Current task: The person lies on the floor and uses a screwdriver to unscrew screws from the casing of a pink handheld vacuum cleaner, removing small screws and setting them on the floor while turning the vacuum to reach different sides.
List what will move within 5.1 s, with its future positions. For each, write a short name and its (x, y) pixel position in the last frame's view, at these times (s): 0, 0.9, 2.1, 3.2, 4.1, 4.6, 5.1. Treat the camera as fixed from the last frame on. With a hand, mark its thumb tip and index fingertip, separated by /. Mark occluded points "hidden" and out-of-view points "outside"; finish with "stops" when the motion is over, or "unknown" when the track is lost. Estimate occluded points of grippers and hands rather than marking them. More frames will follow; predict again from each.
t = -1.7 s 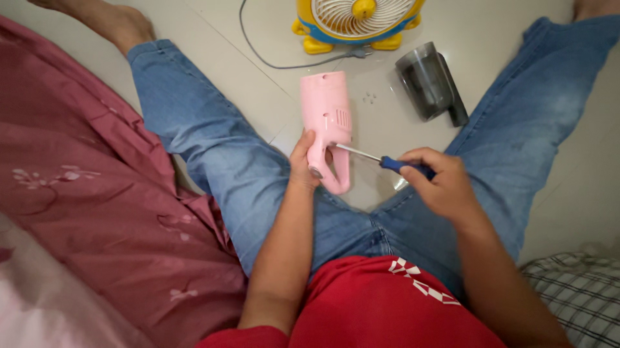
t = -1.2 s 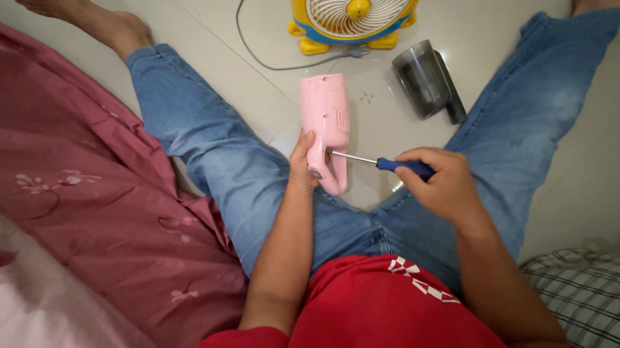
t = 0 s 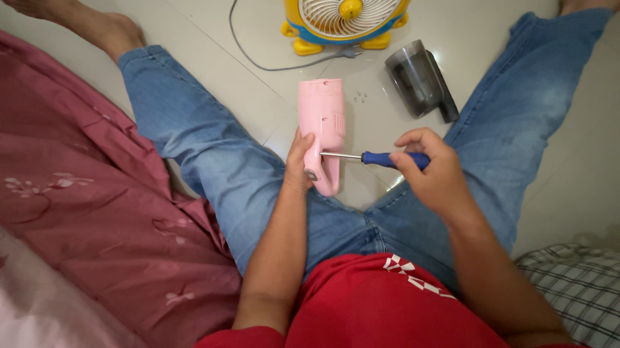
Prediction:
pink handheld vacuum body: (323, 130) (334, 135) (335, 136) (333, 135) (314, 126) stops
blue-handled screwdriver: (373, 158) (362, 133) (368, 138) (371, 132) (384, 134) stops
left hand: (309, 134)/(316, 116) (312, 134)/(344, 128) (315, 135)/(346, 129) (315, 135)/(340, 128) (318, 140)/(301, 118) stops
right hand: (395, 157)/(399, 146) (383, 123)/(406, 119) (395, 133)/(417, 121) (408, 130)/(422, 114) (440, 115)/(441, 112) (442, 116)/(437, 113) (444, 116)/(436, 108)

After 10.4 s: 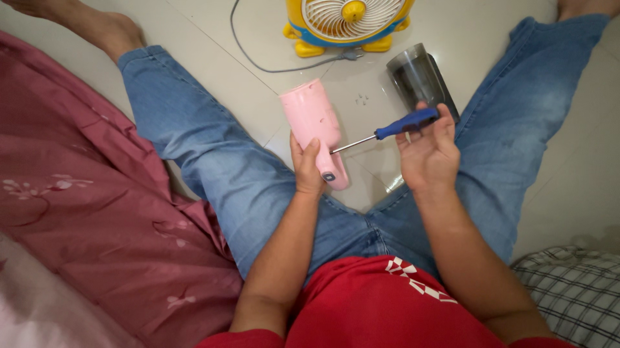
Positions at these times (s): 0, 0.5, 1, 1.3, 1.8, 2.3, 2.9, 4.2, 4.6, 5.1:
pink handheld vacuum body: (314, 129) (315, 129) (315, 129) (315, 129) (318, 128) (319, 132) (333, 132) (331, 129) (289, 132) (297, 126)
blue-handled screwdriver: (385, 132) (385, 134) (386, 132) (385, 133) (399, 160) (390, 165) (406, 147) stops
left hand: (315, 141)/(303, 120) (315, 142)/(303, 120) (315, 141)/(304, 120) (315, 140)/(304, 120) (289, 136)/(328, 112) (288, 139)/(334, 116) (316, 136)/(332, 122) (339, 157)/(308, 122) (279, 143)/(289, 128) (283, 133)/(298, 126)
right hand: (447, 120)/(443, 110) (441, 124)/(441, 114) (441, 124)/(442, 109) (433, 124)/(442, 105) (429, 134)/(431, 125) (400, 131)/(406, 122) (401, 129)/(393, 126) (368, 139)/(343, 141) (389, 133)/(362, 137) (376, 148)/(366, 139)

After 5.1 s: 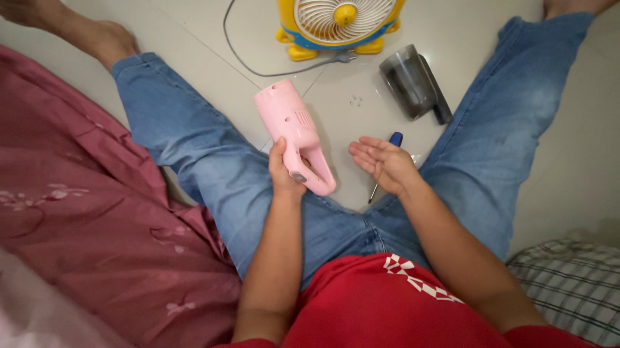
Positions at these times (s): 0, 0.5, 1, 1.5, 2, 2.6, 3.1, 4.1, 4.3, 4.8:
pink handheld vacuum body: (293, 130) (291, 131) (294, 131) (299, 134) (304, 126) (313, 137) (309, 141) (326, 151) (360, 186) (386, 179)
blue-handled screwdriver: (394, 142) (394, 142) (394, 142) (394, 142) (394, 142) (394, 173) (401, 159) (415, 130) (428, 111) (441, 106)
left hand: (279, 137)/(293, 130) (273, 142)/(294, 125) (276, 141)/(295, 124) (281, 144)/(302, 127) (284, 138)/(311, 118) (294, 137)/(316, 121) (280, 141)/(319, 123) (302, 139)/(331, 137) (343, 165)/(365, 173) (343, 155)/(370, 167)
right hand: (371, 149)/(361, 141) (373, 135)/(369, 131) (355, 102)/(350, 92) (352, 93)/(349, 80) (398, 150)/(402, 151) (378, 147)/(397, 158) (400, 136)/(408, 137) (414, 145)/(423, 123) (412, 133)/(419, 111) (416, 140)/(435, 108)

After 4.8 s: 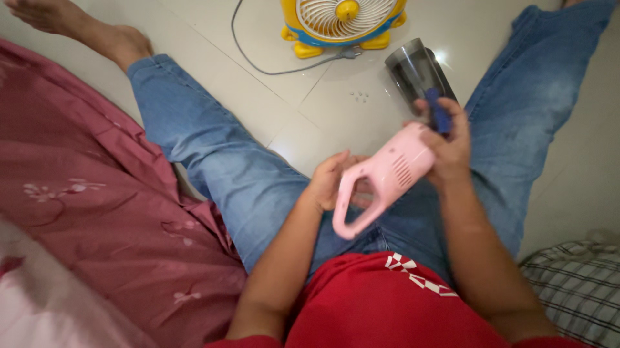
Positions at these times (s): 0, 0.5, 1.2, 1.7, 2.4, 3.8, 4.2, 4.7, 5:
pink handheld vacuum body: (390, 175) (405, 143) (317, 102) (321, 102) (316, 101) (306, 105) (303, 107) (307, 107) (302, 107)
blue-handled screwdriver: (432, 98) (484, 91) (361, 169) (358, 164) (355, 162) (350, 142) (347, 138) (354, 143) (350, 142)
left hand: (348, 151)/(375, 164) (343, 154)/(359, 166) (283, 138)/(301, 140) (286, 141)/(305, 136) (289, 140)/(302, 139) (287, 140)/(299, 134) (286, 140)/(296, 133) (290, 141)/(301, 138) (286, 140)/(296, 135)
right hand: (420, 136)/(440, 103) (465, 111)/(487, 99) (381, 181)/(376, 166) (382, 157)/(376, 168) (372, 162)/(381, 173) (385, 139)/(407, 119) (388, 135)/(393, 109) (399, 133)/(411, 125) (399, 133)/(405, 123)

